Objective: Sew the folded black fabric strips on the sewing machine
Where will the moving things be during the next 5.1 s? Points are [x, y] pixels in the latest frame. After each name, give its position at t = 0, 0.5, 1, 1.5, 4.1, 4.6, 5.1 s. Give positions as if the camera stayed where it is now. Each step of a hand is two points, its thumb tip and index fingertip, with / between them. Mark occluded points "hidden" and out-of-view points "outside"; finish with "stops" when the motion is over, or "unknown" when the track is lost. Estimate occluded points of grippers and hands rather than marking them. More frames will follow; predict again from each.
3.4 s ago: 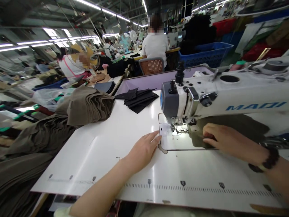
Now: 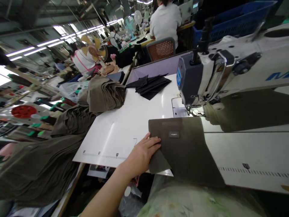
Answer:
olive and black fabric piece: [184, 149] [182, 134] [179, 136] [177, 135] [177, 134] [178, 136] [175, 135]
left hand: [154, 155]/[164, 146] [154, 144]/[161, 139] [153, 137]/[153, 124] [153, 135]/[157, 130] [154, 137]/[155, 132] [160, 134]/[164, 132] [178, 138]/[176, 131]

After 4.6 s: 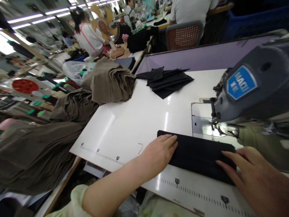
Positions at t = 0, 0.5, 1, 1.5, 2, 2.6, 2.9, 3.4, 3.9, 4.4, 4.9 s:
olive and black fabric piece: [197, 156] [193, 153] [188, 153] [198, 145] [203, 116] [203, 113] [203, 113] [202, 120] [199, 107] [198, 104] [181, 130]
left hand: [173, 148]/[177, 145] [197, 159]/[193, 148] [184, 158]/[174, 131] [195, 150]/[190, 132] [217, 144]/[210, 130] [214, 141]/[210, 125] [214, 141]/[211, 126] [215, 146]/[210, 143] [212, 134]/[209, 132] [210, 130]/[208, 127] [219, 159]/[207, 150]
right hand: [220, 160]/[219, 153] [196, 162]/[193, 147] [196, 163]/[191, 145] [215, 166]/[210, 149] [233, 157]/[222, 147] [230, 151]/[220, 142] [230, 151]/[219, 142] [231, 155]/[220, 148] [222, 146]/[215, 134] [223, 145]/[215, 133] [227, 146]/[216, 137]

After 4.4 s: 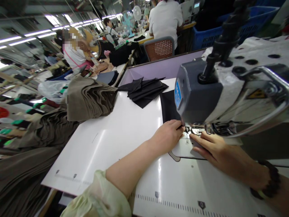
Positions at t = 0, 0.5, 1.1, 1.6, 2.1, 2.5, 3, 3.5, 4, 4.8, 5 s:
olive and black fabric piece: [172, 110] [159, 138] [162, 139] [161, 127] [161, 120] [161, 119] [169, 139] [175, 129] [175, 121] [175, 118] [175, 122]
left hand: [184, 134]/[184, 131] [193, 162]/[183, 155] [188, 163]/[188, 157] [184, 144]/[185, 139] [183, 134]/[184, 132] [170, 131]/[174, 123] [147, 134]/[150, 116] [187, 152]/[185, 140] [189, 141]/[187, 134] [187, 139]/[186, 132] [188, 145]/[186, 142]
right hand: [196, 147]/[190, 136] [199, 148]/[190, 140] [202, 165]/[198, 163] [197, 149]/[190, 139] [197, 149]/[190, 137] [196, 148]/[191, 139] [198, 148]/[191, 140] [199, 161]/[194, 157] [201, 150]/[194, 144] [199, 148]/[192, 140] [201, 153]/[194, 147]

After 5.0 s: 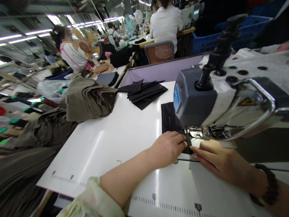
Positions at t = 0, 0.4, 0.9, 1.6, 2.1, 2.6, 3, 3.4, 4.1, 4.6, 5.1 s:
olive and black fabric piece: [174, 124] [172, 118] [171, 114] [170, 114] [158, 127] [157, 141] [160, 141] [162, 140] [159, 124] [158, 125] [153, 100]
olive and black fabric piece: [264, 143] [264, 143] [264, 143] [264, 143] [264, 143] [264, 143] [264, 143] [264, 143] [264, 143] [264, 143] [275, 143]
left hand: [186, 147]/[184, 144] [185, 144]/[184, 142] [183, 137]/[182, 135] [184, 137]/[182, 133] [188, 145]/[180, 137] [190, 159]/[185, 147] [190, 163]/[185, 159] [188, 163]/[188, 157] [182, 137]/[184, 134] [182, 137]/[184, 134] [153, 113]/[157, 106]
right hand: [198, 155]/[192, 149] [195, 150]/[189, 142] [194, 148]/[188, 139] [194, 148]/[188, 139] [195, 148]/[187, 140] [199, 148]/[188, 142] [200, 163]/[194, 163] [201, 161]/[197, 163] [201, 147]/[188, 139] [201, 147]/[188, 138] [203, 149]/[201, 141]

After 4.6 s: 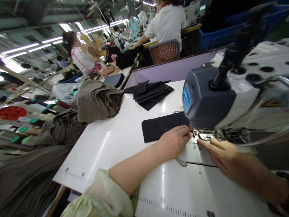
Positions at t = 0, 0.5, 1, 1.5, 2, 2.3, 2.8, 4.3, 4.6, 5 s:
olive and black fabric piece: [165, 126] [160, 101] [159, 103] stops
olive and black fabric piece: [271, 156] outside outside outside hidden outside [187, 192] [181, 192] [178, 178] [177, 172]
left hand: [191, 139]/[192, 135] [159, 114]/[163, 106] [170, 161]/[177, 152] [174, 175]/[182, 163] outside [179, 197]/[186, 199] [154, 180]/[160, 180] [152, 179]/[158, 177] [150, 172]/[152, 153] [153, 167]/[157, 156]
right hand: [211, 150]/[196, 140] [214, 152]/[211, 143] [259, 156]/[261, 164] [273, 145]/[264, 152] outside outside [230, 201]/[218, 189] [232, 203]/[230, 203] [219, 183]/[220, 170] [220, 184]/[216, 171]

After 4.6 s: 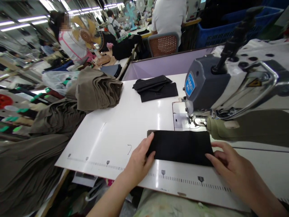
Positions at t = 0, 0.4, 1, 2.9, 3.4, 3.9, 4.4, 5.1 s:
olive and black fabric piece: [180, 146] [178, 146] [178, 145] [181, 146] [180, 145] [179, 145] [178, 144] [174, 144]
left hand: [153, 151]/[154, 135] [155, 148]/[158, 139] [154, 146]/[157, 138] [153, 147]/[155, 138] [154, 148]/[154, 138] [156, 141]/[157, 139] [180, 146]/[173, 143] [173, 150]/[164, 128]
right hand: [208, 156]/[210, 147] [209, 156]/[206, 148] [208, 149]/[202, 144] unknown

